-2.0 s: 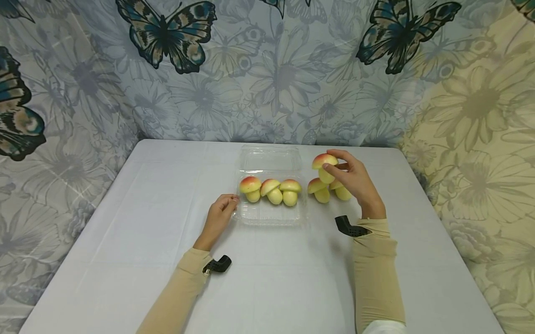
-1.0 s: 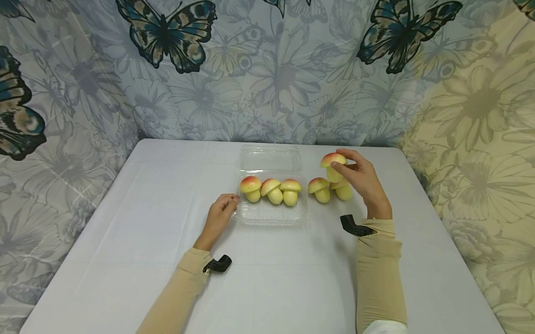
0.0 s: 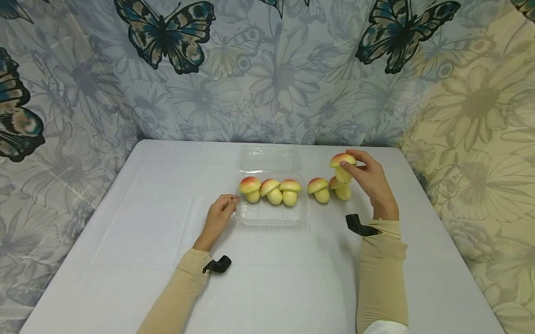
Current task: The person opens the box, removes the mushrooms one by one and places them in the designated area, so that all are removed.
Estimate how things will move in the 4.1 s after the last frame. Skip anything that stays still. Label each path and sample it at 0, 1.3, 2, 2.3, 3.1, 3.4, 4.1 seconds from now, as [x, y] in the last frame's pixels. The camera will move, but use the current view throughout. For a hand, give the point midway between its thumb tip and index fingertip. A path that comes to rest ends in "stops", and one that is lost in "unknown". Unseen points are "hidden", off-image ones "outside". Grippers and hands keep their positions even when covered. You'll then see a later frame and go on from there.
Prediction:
yellow toy mushroom with red cap: [344, 167] [353, 167] [357, 169] [358, 170] [359, 172] stops
right hand: [353, 155] [362, 155] [365, 156] [365, 157] [366, 159] stops

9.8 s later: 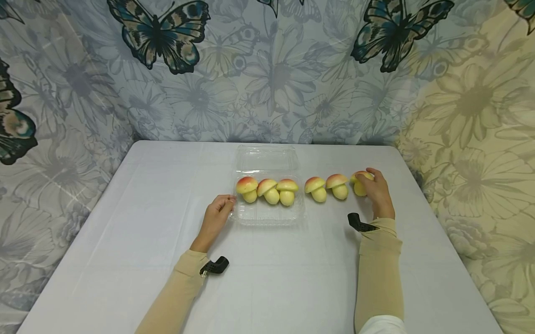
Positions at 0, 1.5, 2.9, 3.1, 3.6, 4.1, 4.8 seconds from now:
right hand: [372, 170] [378, 152] [338, 151] [335, 151] [328, 153] [313, 154] [297, 169]

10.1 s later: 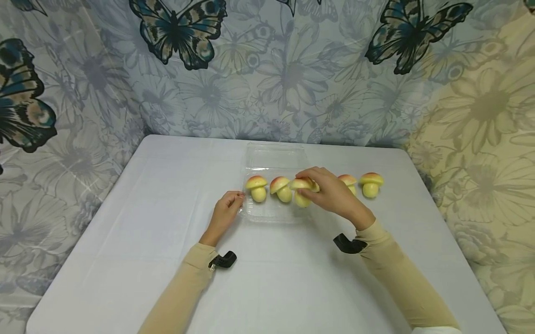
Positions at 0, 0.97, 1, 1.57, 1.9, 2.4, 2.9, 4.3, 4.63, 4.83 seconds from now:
yellow toy mushroom with red cap: [303, 192] [316, 193] [316, 193] [323, 193] [327, 194] [331, 199] [333, 204] [331, 212] stops
right hand: [305, 186] [319, 186] [320, 186] [327, 186] [332, 188] [336, 193] [337, 197] [335, 205] stops

